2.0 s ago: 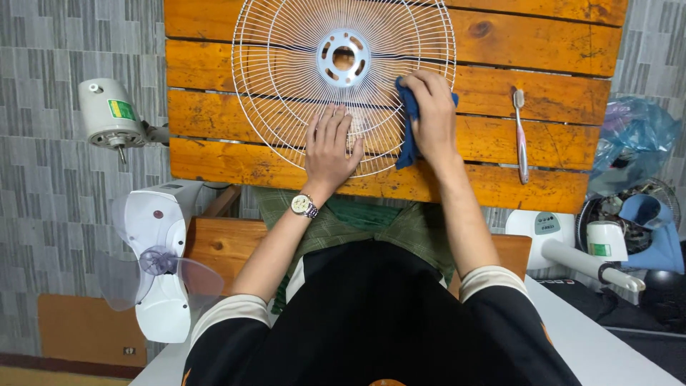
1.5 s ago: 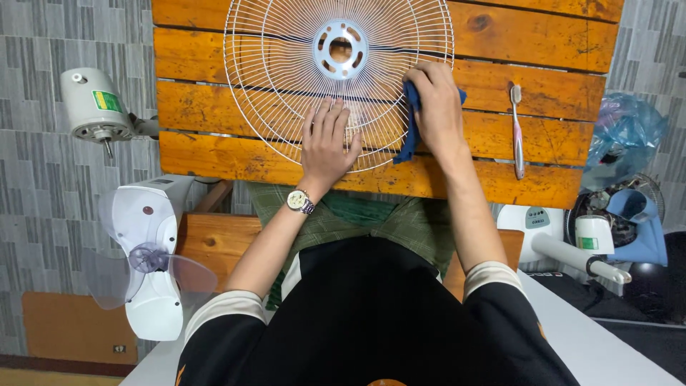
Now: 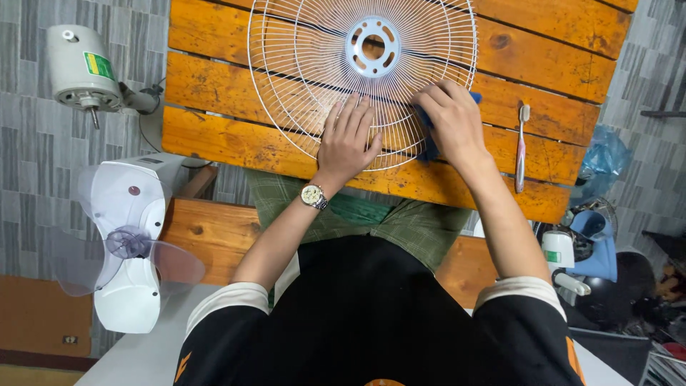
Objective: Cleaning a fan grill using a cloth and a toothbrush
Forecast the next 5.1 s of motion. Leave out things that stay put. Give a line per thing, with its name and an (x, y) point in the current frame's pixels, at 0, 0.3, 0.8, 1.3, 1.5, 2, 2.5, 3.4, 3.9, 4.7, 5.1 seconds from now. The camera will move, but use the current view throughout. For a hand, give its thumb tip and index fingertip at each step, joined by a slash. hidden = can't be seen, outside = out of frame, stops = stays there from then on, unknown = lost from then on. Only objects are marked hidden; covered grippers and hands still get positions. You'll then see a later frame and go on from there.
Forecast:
blue cloth: (431, 131) (451, 134) (455, 52) (458, 76) (458, 93) (466, 43) (463, 7) (439, 141) (462, 97) (465, 69) (433, 105)
right hand: (436, 113)/(418, 104) (459, 118)/(455, 110) (468, 21)/outside (471, 71)/(467, 57) (440, 106)/(464, 83) (461, 39)/(461, 29) (461, 9)/outside (437, 145)/(440, 136) (469, 78)/(484, 58) (458, 67)/(470, 47) (423, 112)/(428, 97)

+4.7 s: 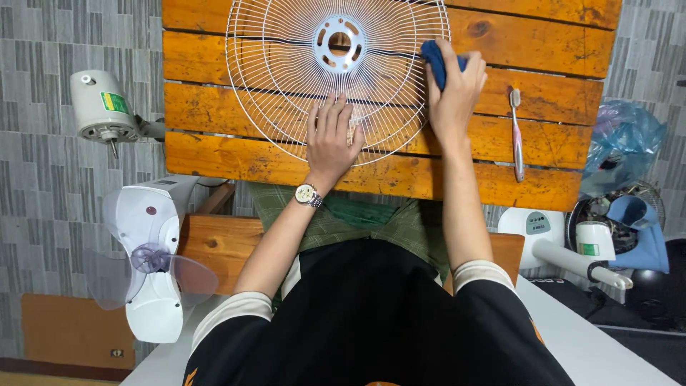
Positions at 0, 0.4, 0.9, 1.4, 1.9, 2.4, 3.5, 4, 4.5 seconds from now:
white wire fan grill: (339, 44) (340, 44) (340, 43) (339, 44) (339, 47) (339, 43) (348, 33) (356, 38) (357, 36)
blue cloth: (437, 62) (411, 101) (398, 125) (448, 78) (387, 126) (387, 131) (409, 96) (438, 79) (432, 83)
left hand: (360, 126)/(351, 105) (362, 126)/(354, 109) (361, 126)/(353, 105) (360, 124)/(352, 105) (356, 123)/(353, 109) (278, 21)/outside (299, 59)/(261, 34) (310, 80)/(273, 56) (307, 80)/(273, 57)
right hand: (431, 61)/(438, 40) (403, 109)/(405, 94) (391, 137)/(393, 115) (436, 83)/(448, 63) (376, 140)/(374, 123) (372, 140)/(384, 118) (403, 99)/(400, 82) (438, 76)/(436, 62) (428, 77)/(427, 67)

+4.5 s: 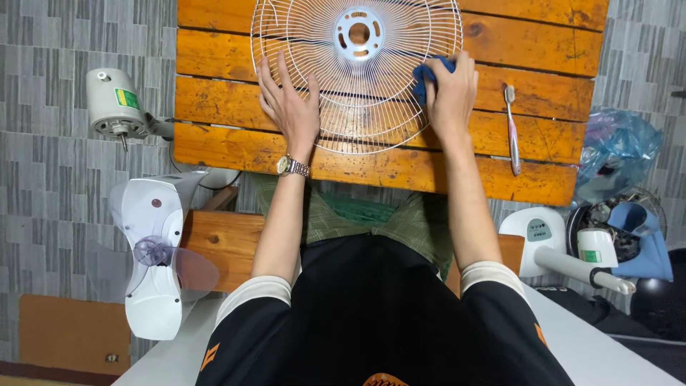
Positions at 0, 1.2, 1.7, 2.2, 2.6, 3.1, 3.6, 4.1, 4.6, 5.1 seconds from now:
blue cloth: (430, 78) (458, 98) (452, 53) (435, 98) (441, 91) (442, 99) (439, 97) (440, 98) (447, 106) (449, 111)
left hand: (311, 74)/(280, 52) (328, 97)/(325, 64) stops
right hand: (426, 72)/(425, 62) (464, 82)/(462, 71) (455, 45)/(455, 40) (433, 93)/(435, 89) (437, 87)/(437, 79) (443, 106)/(442, 81) (431, 100)/(435, 80) (433, 101)/(437, 79) (449, 104)/(451, 86) (454, 104)/(458, 90)

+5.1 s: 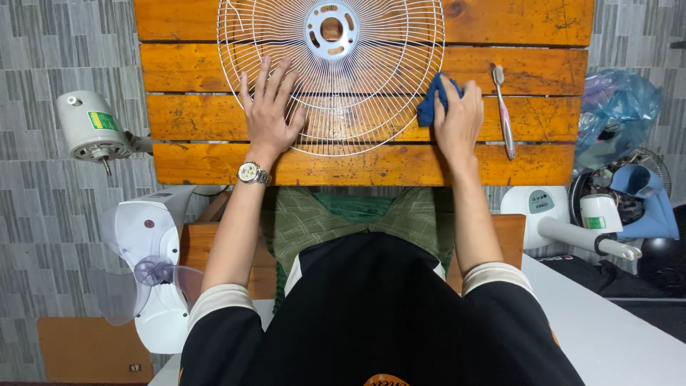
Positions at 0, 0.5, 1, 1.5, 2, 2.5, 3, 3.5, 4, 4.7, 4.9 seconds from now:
blue cloth: (434, 100) (423, 99) (412, 128) (442, 121) (442, 121) (442, 121) (442, 121) (444, 121) (481, 112) (495, 108) (495, 108)
pink and white toothbrush: (504, 112) (504, 112) (504, 112) (503, 109) (449, 118) (422, 134) (421, 108) (442, 121) (487, 125) (442, 79) (439, 76)
left hand: (304, 104)/(298, 69) (304, 104)/(298, 71) (304, 103)/(299, 70) (302, 102)/(297, 70) (387, 107)/(382, 73) (384, 104)/(379, 66) (387, 103)/(377, 63) (388, 103)/(380, 61) (384, 108)/(379, 69) (386, 104)/(378, 65) (381, 103)/(373, 63)
right hand: (439, 92)/(442, 76) (428, 92)/(428, 74) (420, 124)/(422, 104) (498, 124)/(514, 121) (452, 134)/(431, 138) (416, 150)/(435, 122) (412, 135)/(423, 102) (440, 140)/(444, 108) (480, 141)/(483, 110) (447, 80)/(449, 87) (442, 73)/(451, 92)

